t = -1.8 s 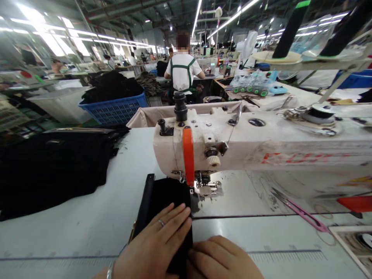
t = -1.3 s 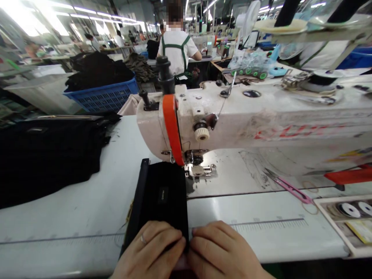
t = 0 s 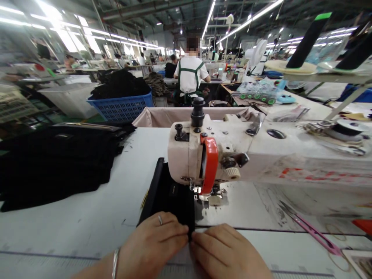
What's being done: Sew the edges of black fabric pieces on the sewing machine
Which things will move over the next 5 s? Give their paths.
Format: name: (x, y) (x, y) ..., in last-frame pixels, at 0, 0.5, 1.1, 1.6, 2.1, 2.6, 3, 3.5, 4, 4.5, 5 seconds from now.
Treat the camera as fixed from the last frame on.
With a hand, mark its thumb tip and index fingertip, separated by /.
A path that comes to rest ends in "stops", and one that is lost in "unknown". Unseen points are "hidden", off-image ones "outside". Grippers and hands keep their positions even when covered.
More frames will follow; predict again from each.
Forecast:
black fabric panel with zipper: (169, 200) (164, 178) (162, 163) (146, 204) (151, 217) (152, 211) (154, 193) (154, 172) (154, 185) (153, 185) (154, 181)
left hand: (191, 248)/(195, 239) (185, 207)/(193, 209) (187, 189)/(191, 188) (184, 196)/(191, 201) (179, 217)/(194, 205) (191, 242)/(197, 225) (191, 214)/(194, 205) (176, 203)/(184, 200) (188, 209)/(192, 207) (186, 208)/(192, 205) (189, 202)/(194, 205)
right hand: (201, 248)/(192, 248) (201, 226)/(190, 215) (201, 218)/(189, 209) (202, 220)/(191, 212) (204, 233)/(193, 225) (204, 229)/(191, 223) (210, 219)/(193, 206) (208, 201)/(210, 207) (200, 214)/(194, 212) (203, 207)/(199, 214) (202, 206)/(193, 206)

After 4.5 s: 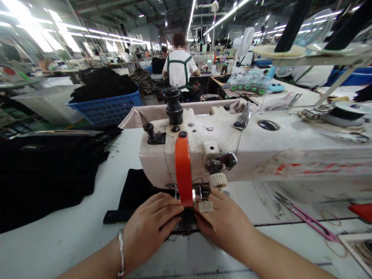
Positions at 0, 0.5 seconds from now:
right hand: (199, 209)/(195, 217) (197, 208)/(188, 210)

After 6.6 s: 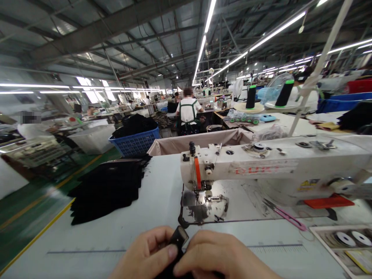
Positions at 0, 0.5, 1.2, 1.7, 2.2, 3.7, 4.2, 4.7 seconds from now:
black fabric panel with zipper: (174, 262) (169, 236) (170, 214) (171, 210) (171, 210) (170, 207) (172, 198) (172, 200)
left hand: (178, 245)/(181, 250) (188, 202)/(186, 204) (185, 209)/(198, 206) (185, 206)/(201, 204) (187, 207)/(200, 205) (200, 228)/(204, 217) (196, 213)/(201, 214) (197, 219)/(203, 219)
right hand: (191, 275)/(179, 274) (190, 230)/(186, 227) (202, 220)/(195, 214) (202, 219)/(196, 218) (203, 218)/(195, 214) (200, 235)/(198, 237) (202, 230)/(198, 230) (211, 225)/(204, 222)

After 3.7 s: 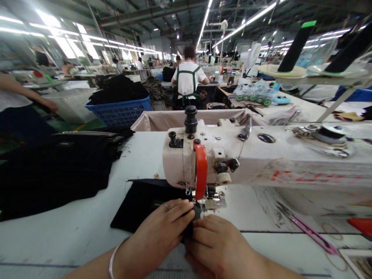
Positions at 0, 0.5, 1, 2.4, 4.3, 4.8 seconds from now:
black fabric panel with zipper: (150, 205) (153, 194) (152, 196) (153, 174) hidden hidden
left hand: (188, 232)/(195, 219) (185, 220)/(193, 220) (185, 225)/(194, 223) (179, 188)/(187, 195) unknown
right hand: (189, 250)/(185, 252) (191, 244)/(185, 242) (206, 236)/(195, 231) (199, 229)/(190, 221) unknown

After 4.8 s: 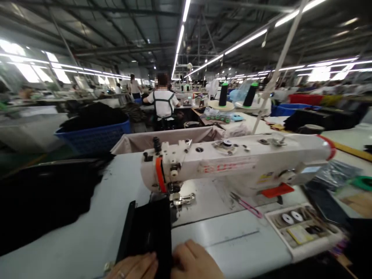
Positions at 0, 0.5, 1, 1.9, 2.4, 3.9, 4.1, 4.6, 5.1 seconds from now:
black fabric panel with zipper: (148, 236) (148, 247) (148, 247) (151, 239) (146, 238) (146, 232) (146, 223) (148, 208) (145, 194)
right hand: (167, 268)/(167, 271) (172, 271)/(166, 267) (171, 246)/(163, 227) (168, 248)/(165, 232) outside (174, 267)/(169, 271) (173, 255)/(169, 260) (173, 239)/(168, 240) (176, 221)/(169, 222)

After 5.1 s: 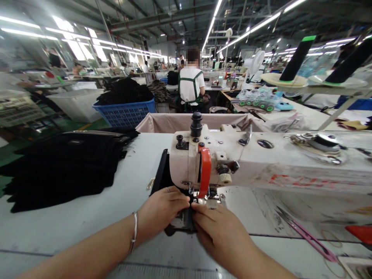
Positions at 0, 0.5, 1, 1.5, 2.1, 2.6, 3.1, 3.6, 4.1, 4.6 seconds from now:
black fabric panel with zipper: (167, 182) (164, 169) (147, 203) (148, 221) (151, 224) (153, 205) (155, 188) (156, 189) (157, 186) (157, 181)
left hand: (183, 205)/(192, 207) (182, 191)/(190, 195) (184, 206)/(193, 204) (184, 234)/(194, 214) (180, 255)/(192, 237) (184, 230)/(195, 217) (184, 211)/(191, 203) (186, 210)/(192, 209) (188, 205)/(193, 208) (186, 195)/(193, 198)
right hand: (200, 223)/(191, 221) (200, 218)/(191, 217) (199, 218)/(191, 219) (198, 229)/(189, 228) (205, 233)/(192, 232) (206, 224)/(191, 216) (210, 213)/(200, 207) (202, 213)/(200, 213) (198, 213)/(193, 212) (201, 203)/(193, 201)

